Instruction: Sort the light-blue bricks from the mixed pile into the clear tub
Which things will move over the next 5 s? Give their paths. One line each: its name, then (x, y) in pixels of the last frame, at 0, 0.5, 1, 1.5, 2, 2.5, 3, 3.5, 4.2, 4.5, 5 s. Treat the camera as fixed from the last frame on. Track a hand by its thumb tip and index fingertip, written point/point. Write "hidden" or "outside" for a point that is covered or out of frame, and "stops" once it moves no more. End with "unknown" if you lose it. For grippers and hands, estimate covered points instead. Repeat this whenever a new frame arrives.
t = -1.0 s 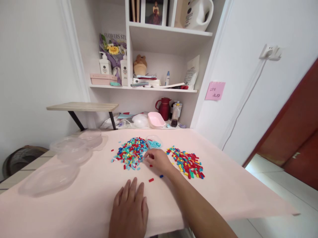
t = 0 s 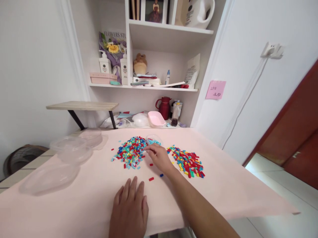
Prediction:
right hand: (148, 151)/(143, 151) (143, 162)/(137, 162) (142, 161)/(139, 161) (147, 162)/(142, 163) (146, 166)/(142, 166) (147, 162)/(143, 162) (159, 142)/(155, 141) (139, 175)/(137, 165) (151, 166)/(146, 168) (145, 174)/(141, 169) (157, 144)/(154, 141)

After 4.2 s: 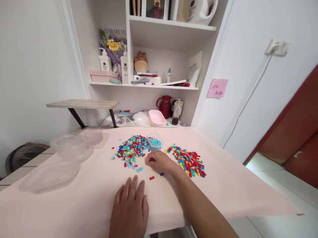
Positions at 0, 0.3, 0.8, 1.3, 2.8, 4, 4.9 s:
right hand: (151, 165)/(147, 167) (145, 172)/(142, 168) (157, 142)/(155, 140) (151, 151)/(146, 152) (144, 167)/(143, 167) (144, 169)/(143, 169) (140, 159)/(139, 161)

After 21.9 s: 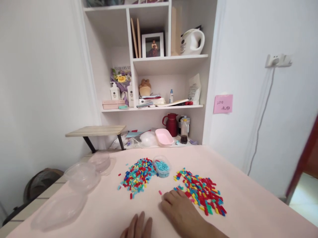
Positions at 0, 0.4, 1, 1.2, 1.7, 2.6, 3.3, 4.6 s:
pile of mixed bricks with light-blue pieces: (138, 175) (138, 175) (142, 171) (144, 172) (146, 178) (143, 181) stops
right hand: (166, 209)/(164, 211) (175, 196)/(162, 185) (186, 191)/(176, 183) (173, 194)/(164, 182) (191, 193)/(187, 194) (161, 193)/(155, 193) (164, 193)/(160, 189) (160, 189)/(154, 188)

